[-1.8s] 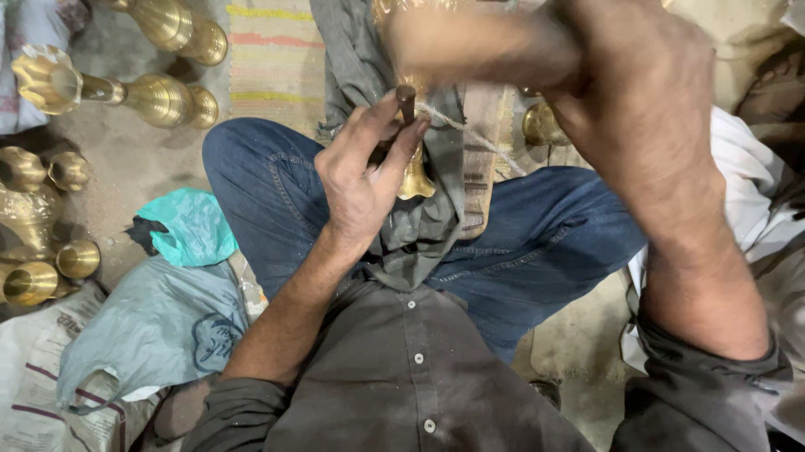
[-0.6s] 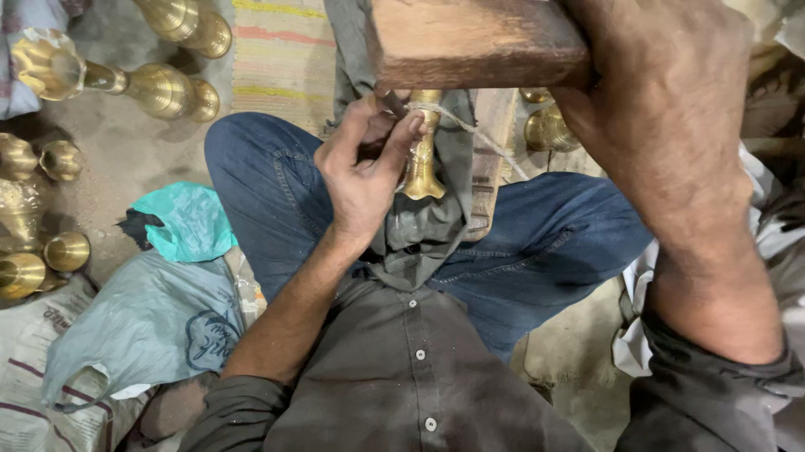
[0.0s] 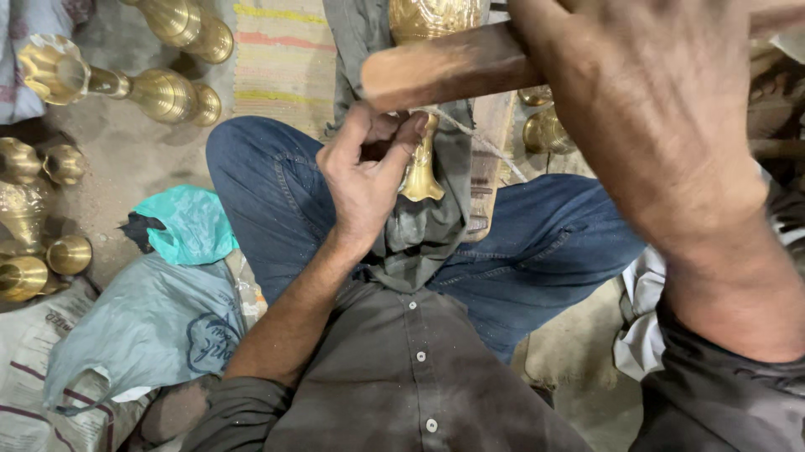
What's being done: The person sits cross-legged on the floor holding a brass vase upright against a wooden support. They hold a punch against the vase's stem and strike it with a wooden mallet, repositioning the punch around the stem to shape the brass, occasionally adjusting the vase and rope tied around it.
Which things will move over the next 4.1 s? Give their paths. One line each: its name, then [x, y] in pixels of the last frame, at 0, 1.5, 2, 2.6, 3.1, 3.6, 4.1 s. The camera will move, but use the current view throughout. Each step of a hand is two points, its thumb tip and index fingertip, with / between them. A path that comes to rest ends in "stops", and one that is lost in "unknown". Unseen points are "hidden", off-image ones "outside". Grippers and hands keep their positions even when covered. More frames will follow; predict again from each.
wooden mallet: [516, 55] [509, 68] [504, 39] [526, 35] [575, 2] [540, 42] [556, 13]
dark metal punch: [400, 118] [428, 117] [428, 117] [438, 86] [449, 82] stops
left hand: [419, 122]/[394, 118] [438, 132]/[425, 99] [435, 136]/[418, 110] [443, 116]/[432, 80] [453, 115]/[438, 79] stops
right hand: [567, 64]/[554, 26] [523, 73]/[535, 41] [514, 65]/[534, 35] [539, 70]/[552, 3] [565, 40]/[588, 8] [551, 61]/[577, 27] [546, 63]/[575, 26]

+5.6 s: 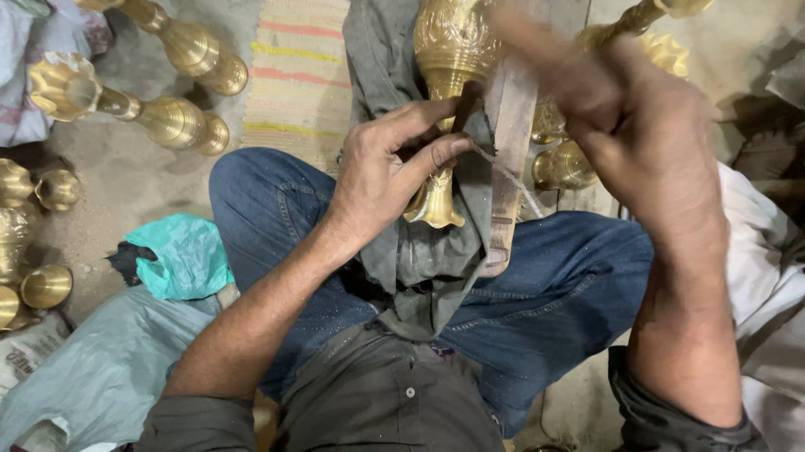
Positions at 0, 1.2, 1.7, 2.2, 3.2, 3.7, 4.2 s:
wooden mallet: [566, 73] [551, 87] [597, 32] [560, 81] [599, 56] [585, 50] outside
dark metal punch: [462, 116] [461, 117] [464, 109] [463, 110] [469, 119] [462, 117] [374, 101]
left hand: [461, 146]/[456, 107] [462, 144]/[457, 117] [468, 141]/[457, 108] [469, 138]/[453, 107] [469, 151]/[468, 113] [467, 152]/[453, 117] [393, 124]/[391, 97]
right hand: [565, 110]/[593, 71] [574, 113]/[602, 76] [563, 101]/[586, 52] [576, 110]/[595, 67] [570, 104]/[614, 82] [569, 117]/[599, 80] [461, 63]/outside

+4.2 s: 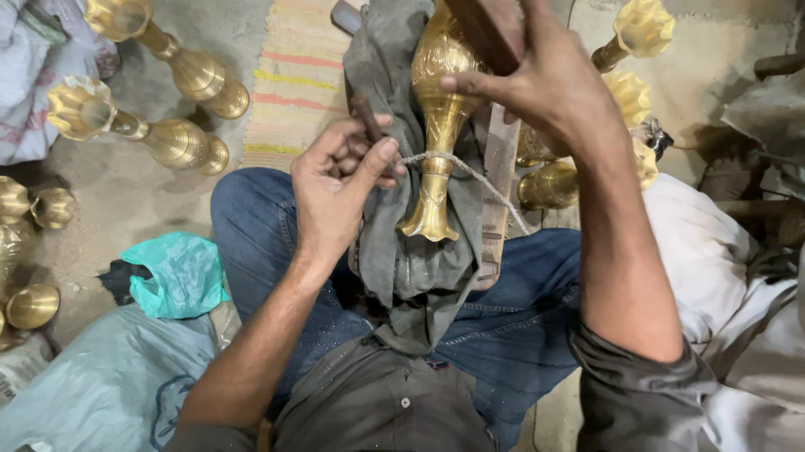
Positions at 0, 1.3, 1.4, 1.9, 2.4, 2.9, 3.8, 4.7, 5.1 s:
wooden mallet: [491, 31] [526, 128] [525, 129] [580, 142] [576, 142] [545, 161] [569, 158] [550, 164] [594, 152]
dark metal punch: [371, 126] [469, 141] [472, 144] [472, 140] [473, 142] [474, 145] [475, 148] [483, 149] [488, 149]
left hand: [389, 147]/[387, 122] [464, 172]/[467, 129] [467, 174]/[470, 130] [464, 172]/[467, 133] [465, 172]/[469, 133] [463, 175]/[470, 138] [461, 175]/[471, 140] [469, 175]/[474, 142] [472, 174]/[478, 148]
right hand: [452, 93]/outside [519, 185]/[546, 133] [523, 186]/[547, 132] [554, 164]/[577, 156] [547, 185]/[573, 174] [550, 190]/[574, 177] [554, 197]/[578, 176] [549, 192]/[577, 179] [549, 199]/[566, 184]

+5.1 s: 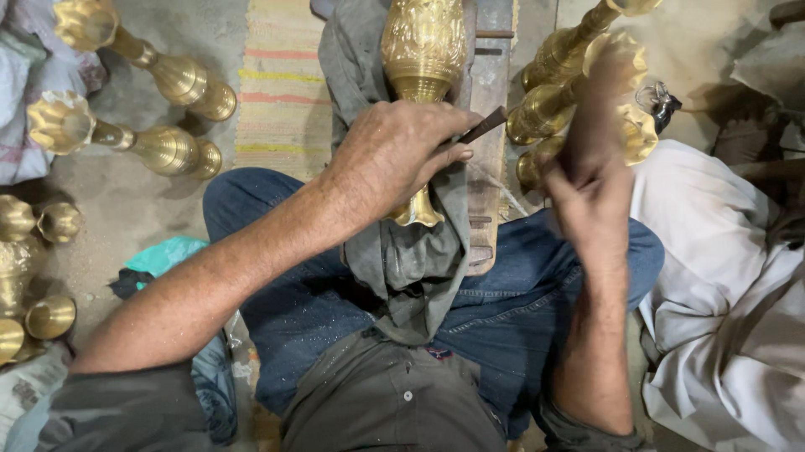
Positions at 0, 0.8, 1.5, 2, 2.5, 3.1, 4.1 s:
wooden mallet: [594, 123] [561, 124] [551, 141] [547, 199] [436, 227] [439, 242] [513, 176]
dark metal punch: [479, 129] [450, 126] [463, 128] [312, 126] [343, 197] [350, 193] [443, 149]
left hand: [464, 156]/[469, 129] [442, 159]/[449, 120] [455, 162]/[458, 124] [342, 142]/[335, 117] [356, 205]/[354, 188] [368, 209]/[364, 190] [438, 176]/[436, 140]
right hand: [550, 176]/[567, 159] [556, 147]/[581, 121] [559, 170]/[587, 148] [521, 224]/[539, 201] [449, 240]/[451, 204] [456, 259]/[458, 222] [495, 206]/[522, 177]

